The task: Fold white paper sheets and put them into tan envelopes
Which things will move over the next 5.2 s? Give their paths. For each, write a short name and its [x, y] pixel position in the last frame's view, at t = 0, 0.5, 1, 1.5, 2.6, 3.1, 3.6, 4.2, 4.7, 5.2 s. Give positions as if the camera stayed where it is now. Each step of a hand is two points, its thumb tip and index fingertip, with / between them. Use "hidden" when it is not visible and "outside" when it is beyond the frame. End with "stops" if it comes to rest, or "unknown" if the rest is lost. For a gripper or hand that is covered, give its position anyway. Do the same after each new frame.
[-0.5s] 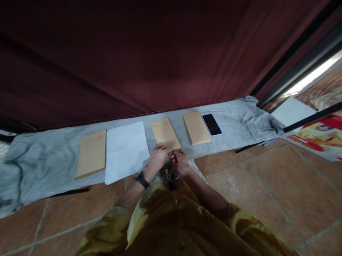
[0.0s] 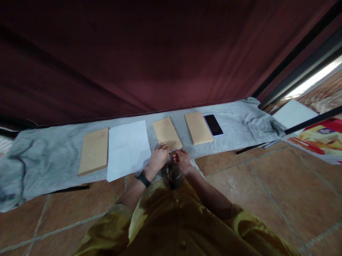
left hand: [167, 152]/[168, 152] [167, 153]/[169, 153] [166, 154]/[167, 148] [165, 155]/[167, 151] [169, 159]/[169, 152] [167, 155]/[168, 151] [166, 154]/[167, 153] [168, 157]/[171, 151] [178, 165]/[178, 153] [175, 165]/[177, 154]
right hand: [175, 150]/[175, 153] [175, 151]/[174, 154] [184, 151]/[182, 149] [180, 150]/[180, 145] [183, 151]/[180, 147] [182, 149]/[180, 147] [181, 148]/[181, 148] [182, 147]/[181, 147] [181, 147]/[181, 147] [177, 157]/[173, 150]

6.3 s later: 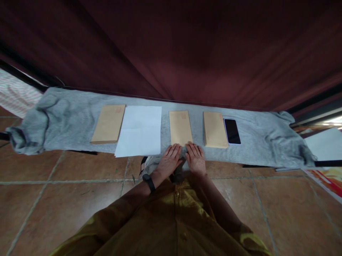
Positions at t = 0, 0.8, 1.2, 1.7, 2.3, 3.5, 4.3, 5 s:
left hand: [181, 160]/[181, 148] [179, 156]/[183, 147] [178, 158]/[181, 148] [174, 159]/[175, 147] [182, 160]/[183, 147] [177, 161]/[178, 147] [179, 161]/[184, 149] [178, 159]/[177, 146]

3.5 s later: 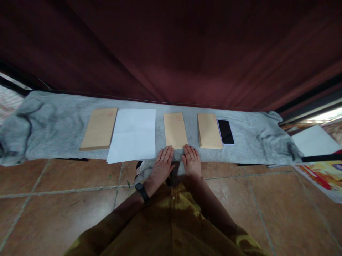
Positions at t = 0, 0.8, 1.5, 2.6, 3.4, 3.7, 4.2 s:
left hand: [173, 164]/[174, 150] [174, 164]/[180, 151] [174, 161]/[172, 149] [172, 147]/[168, 147] [169, 158]/[171, 150] [173, 165]/[174, 153] [172, 162]/[173, 152]
right hand: [184, 156]/[184, 147] [181, 156]/[179, 147] [185, 156]/[184, 147] [182, 158]/[181, 148] [171, 163]/[169, 153] [175, 164]/[172, 152] [180, 160]/[178, 151]

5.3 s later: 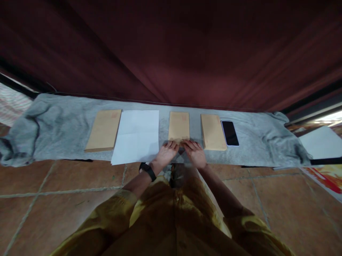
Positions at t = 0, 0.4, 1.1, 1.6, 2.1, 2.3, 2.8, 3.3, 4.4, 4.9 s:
left hand: [174, 150]/[177, 148] [175, 157]/[179, 145] [179, 163]/[175, 147] [180, 159]/[179, 146] [180, 162]/[179, 147] [179, 162]/[178, 147] [175, 160]/[177, 146] [174, 160]/[174, 146] [172, 144]/[169, 145] [185, 143]/[181, 147]
right hand: [186, 150]/[181, 145] [178, 155]/[177, 146] [184, 157]/[184, 146] [184, 155]/[183, 146] [184, 155]/[184, 145] [187, 155]/[187, 146] [186, 156]/[187, 146] [179, 156]/[179, 146] [182, 156]/[183, 146] [184, 149]/[182, 142]

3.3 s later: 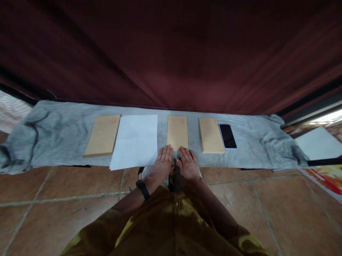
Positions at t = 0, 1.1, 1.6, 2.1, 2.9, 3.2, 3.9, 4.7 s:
left hand: [173, 164]/[173, 150] [171, 148]/[168, 149] [183, 147]/[180, 151] [178, 150]/[176, 155] [175, 149]/[170, 153] [170, 151]/[168, 147] [185, 169]/[185, 154] [179, 169]/[181, 155]
right hand: [178, 160]/[178, 150] [181, 160]/[182, 150] [183, 152]/[181, 146] unknown

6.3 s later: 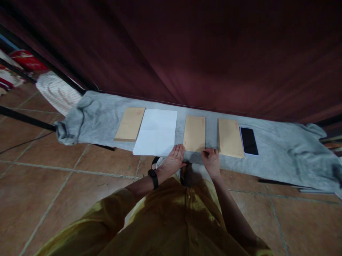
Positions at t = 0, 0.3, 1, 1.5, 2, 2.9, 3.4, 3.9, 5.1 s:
tan envelope: [194, 133] [194, 131] [197, 132] [231, 131] [232, 135] stops
left hand: [185, 165]/[185, 149] [184, 164]/[184, 149] [181, 159]/[185, 146] [180, 159]/[185, 148] [180, 159]/[185, 148] [180, 159]/[185, 148] [198, 157]/[198, 144] [223, 154]/[224, 144] [220, 163]/[226, 151]
right hand: [204, 151]/[204, 151] [202, 150]/[204, 148] [199, 146]/[198, 150] [234, 146]/[235, 153] [236, 149]/[236, 154] unknown

